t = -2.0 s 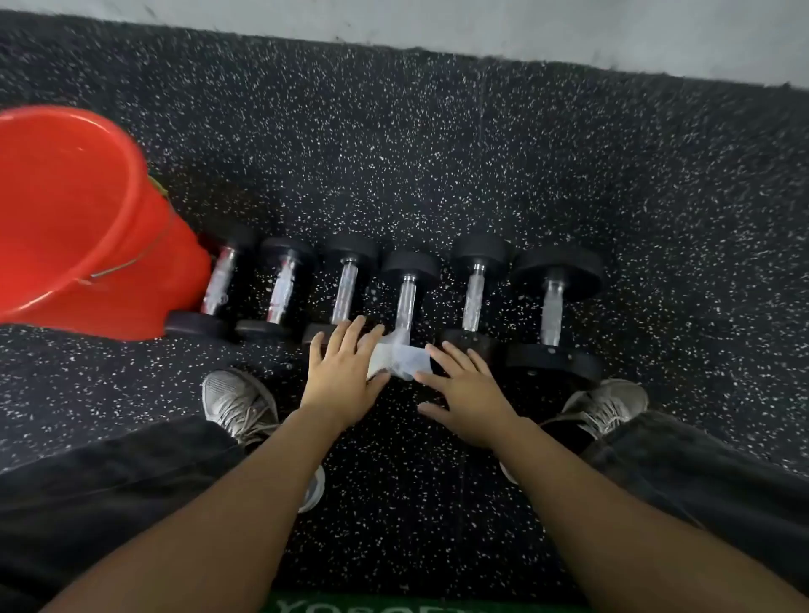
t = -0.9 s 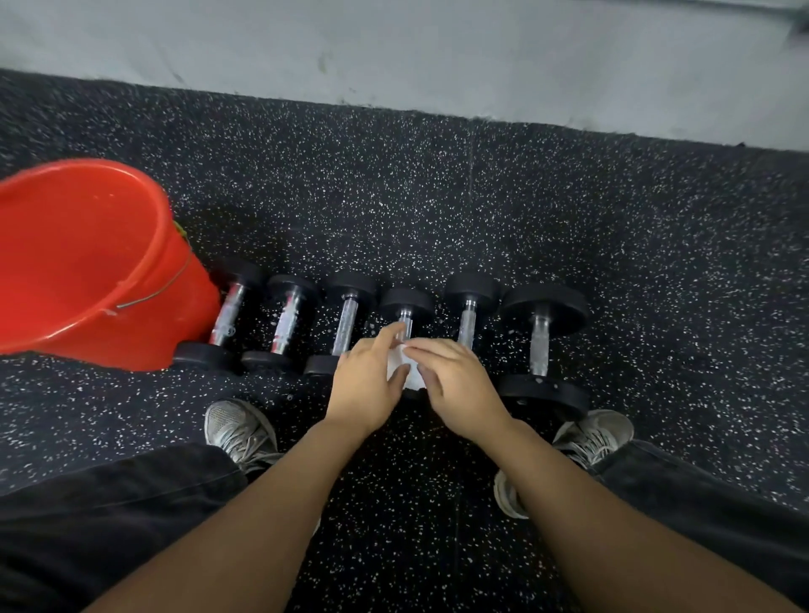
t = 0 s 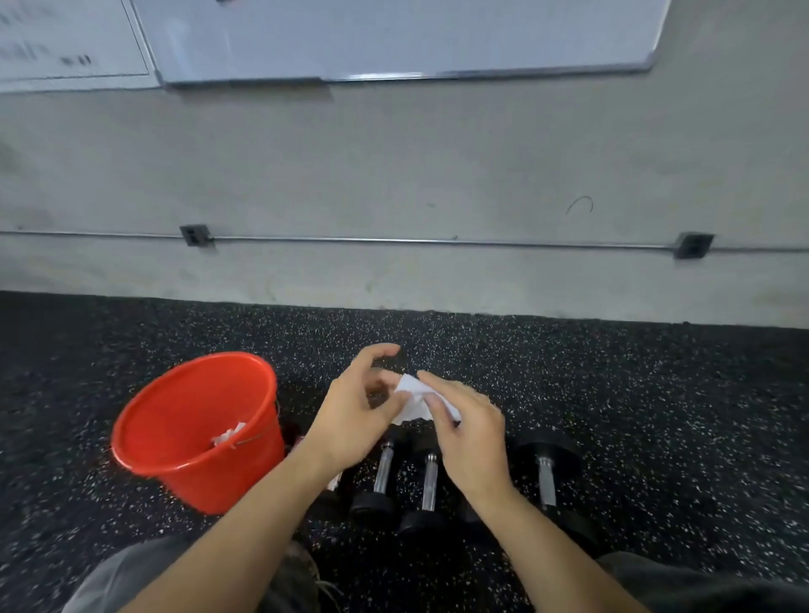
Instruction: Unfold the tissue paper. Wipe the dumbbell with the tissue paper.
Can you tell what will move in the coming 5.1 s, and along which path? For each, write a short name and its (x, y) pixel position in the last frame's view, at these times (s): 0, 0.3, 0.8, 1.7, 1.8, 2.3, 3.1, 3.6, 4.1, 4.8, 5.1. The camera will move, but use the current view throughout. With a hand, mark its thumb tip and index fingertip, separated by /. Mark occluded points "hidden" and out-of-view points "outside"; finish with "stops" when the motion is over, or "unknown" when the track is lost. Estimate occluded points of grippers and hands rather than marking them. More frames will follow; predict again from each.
white tissue paper: (420, 399) (410, 397) (371, 379) (330, 392) (327, 398) (318, 441) (293, 445) (273, 475) (280, 471) (278, 473) (287, 459)
left hand: (405, 395)/(400, 349) (399, 386)/(391, 330) (361, 353)/(364, 299) (325, 389)/(318, 355) (324, 396)/(313, 366) (309, 443)/(295, 426) (276, 492)/(266, 469) stops
right hand: (429, 395)/(422, 370) (418, 391)/(405, 363) (366, 356)/(373, 356) (339, 395)/(331, 377) (332, 400)/(326, 380) (319, 442)/(311, 433) (299, 448)/(289, 438) (283, 480)/(267, 477) (283, 477)/(271, 467) (277, 478)/(268, 473) (285, 462)/(280, 448)

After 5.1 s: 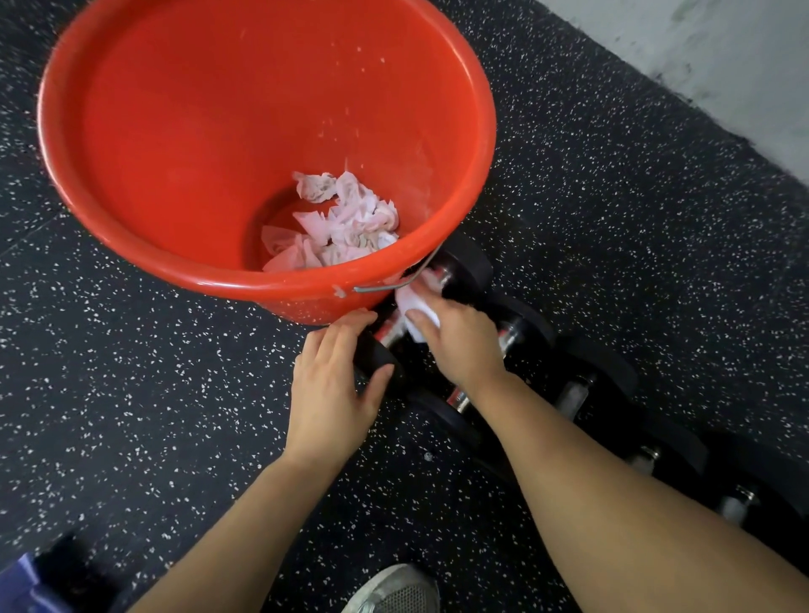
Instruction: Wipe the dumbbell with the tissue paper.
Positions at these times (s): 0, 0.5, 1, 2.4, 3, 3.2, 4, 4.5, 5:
white tissue paper: (416, 307) (414, 299) (409, 310) (415, 323) (495, 346) (472, 379) (475, 383) (464, 388) (472, 388)
left hand: (386, 369)/(371, 317) (386, 370)/(372, 316) (387, 370)/(370, 318) (393, 371)/(372, 316) (469, 411)/(435, 338) (474, 410)/(439, 342) (487, 416)/(443, 341) stops
right hand: (411, 310)/(410, 275) (416, 312)/(408, 280) (408, 315)/(400, 286) (418, 325)/(407, 299) (499, 344)/(490, 323) (476, 387)/(460, 363) (477, 383)/(459, 359) (466, 409)/(448, 378) (471, 405)/(458, 369)

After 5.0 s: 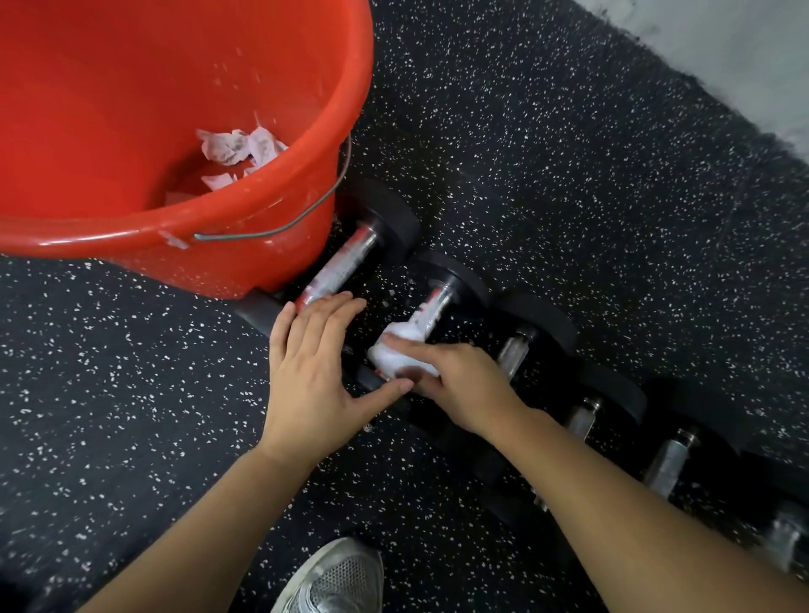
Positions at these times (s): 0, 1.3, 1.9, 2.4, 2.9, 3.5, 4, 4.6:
white tissue paper: (401, 351) (431, 312) (414, 341) (503, 352) (486, 394) (521, 352) (489, 401) (489, 399)
left hand: (408, 375)/(360, 304) (410, 377)/(362, 303) (428, 388)/(381, 307) (494, 437)/(458, 335) (497, 442)/(453, 338) (495, 445)/(456, 339) (494, 445)/(455, 339) (502, 449)/(468, 344)
right hand: (401, 370)/(385, 333) (430, 317)/(425, 282) (423, 355)/(401, 326) (510, 354)/(503, 321) (487, 423)/(462, 400) (529, 358)/(523, 335) (503, 420)/(483, 391) (504, 422)/(483, 391)

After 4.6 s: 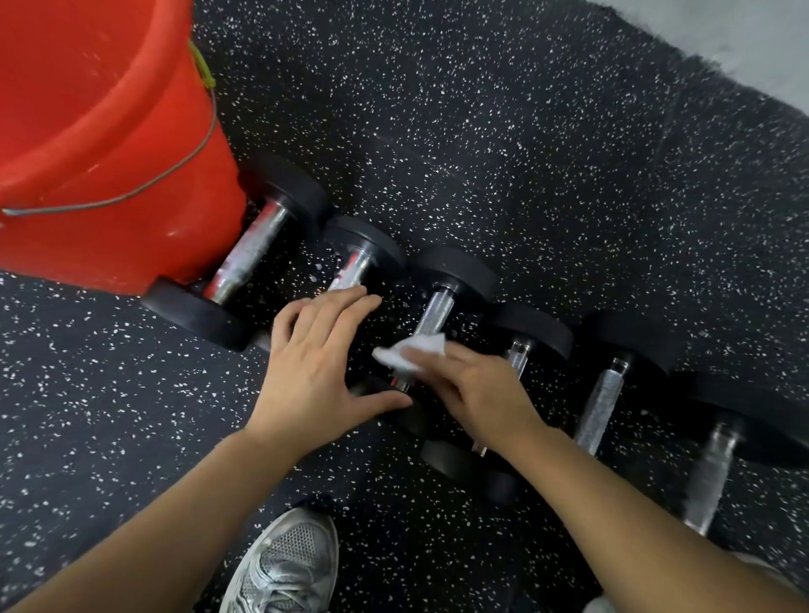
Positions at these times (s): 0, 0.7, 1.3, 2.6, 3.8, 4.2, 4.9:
white tissue paper: (410, 353) (428, 322) (428, 364) (483, 431) (486, 418) (515, 384) (652, 404)
left hand: (414, 396)/(375, 300) (419, 397)/(382, 302) (450, 412)/(418, 322) (486, 463)/(459, 383) (491, 474)/(468, 358) (496, 472)/(477, 336) (602, 494)/(584, 418)
right hand: (425, 372)/(405, 346) (441, 338)/(426, 311) (438, 384)/(420, 358) (499, 451)/(477, 424) (501, 439)/(482, 413) (527, 403)/(513, 378) (656, 419)/(652, 389)

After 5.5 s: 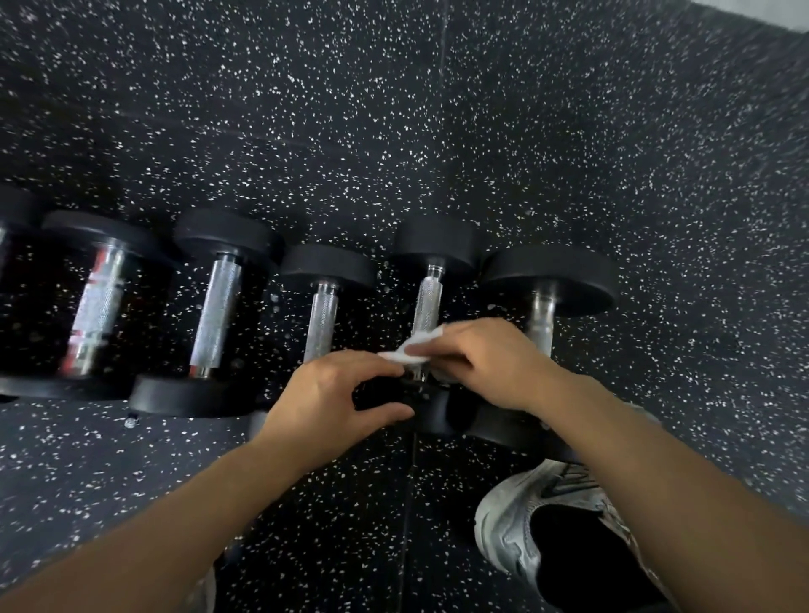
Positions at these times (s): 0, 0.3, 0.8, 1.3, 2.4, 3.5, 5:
white tissue paper: (416, 346) (421, 288) (433, 284) (424, 302) (421, 345) (554, 312) (540, 357)
left hand: (411, 414)/(403, 374) (407, 415)/(403, 370) (405, 434)/(400, 373) (407, 431)/(399, 371) (407, 429)/(401, 370) (512, 436)/(489, 362) (556, 445)/(501, 371)
right hand: (428, 358)/(406, 341) (434, 302)/(415, 287) (446, 291)/(429, 269) (440, 314)/(418, 293) (435, 354)/(408, 338) (570, 320)/(547, 297) (560, 366)/(531, 353)

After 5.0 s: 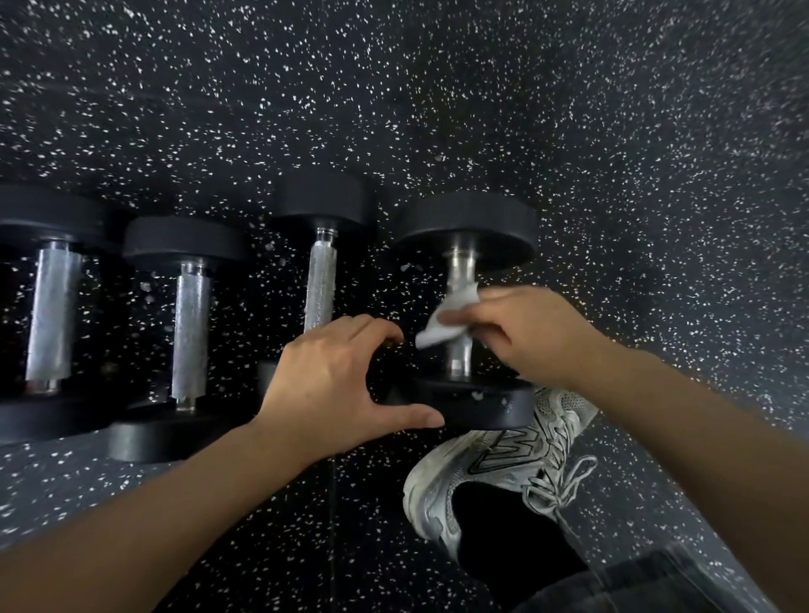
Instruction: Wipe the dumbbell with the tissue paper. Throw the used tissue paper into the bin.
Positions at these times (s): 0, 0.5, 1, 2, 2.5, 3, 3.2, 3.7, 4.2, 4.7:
white tissue paper: (446, 317) (448, 297) (449, 281) (438, 264) (442, 306) (436, 357) (402, 320) hidden hidden hidden
left hand: (447, 414)/(401, 339) (449, 415)/(401, 339) (448, 408)/(404, 338) (447, 405)/(406, 341) (446, 406)/(405, 338) (430, 420)/(399, 334) (367, 428)/(339, 322) unknown
right hand: (467, 324)/(437, 314) (467, 308)/(438, 292) (473, 295)/(444, 276) (462, 274)/(431, 250) (467, 308)/(434, 291) (460, 351)/(424, 353) (436, 323)/(381, 304) unknown

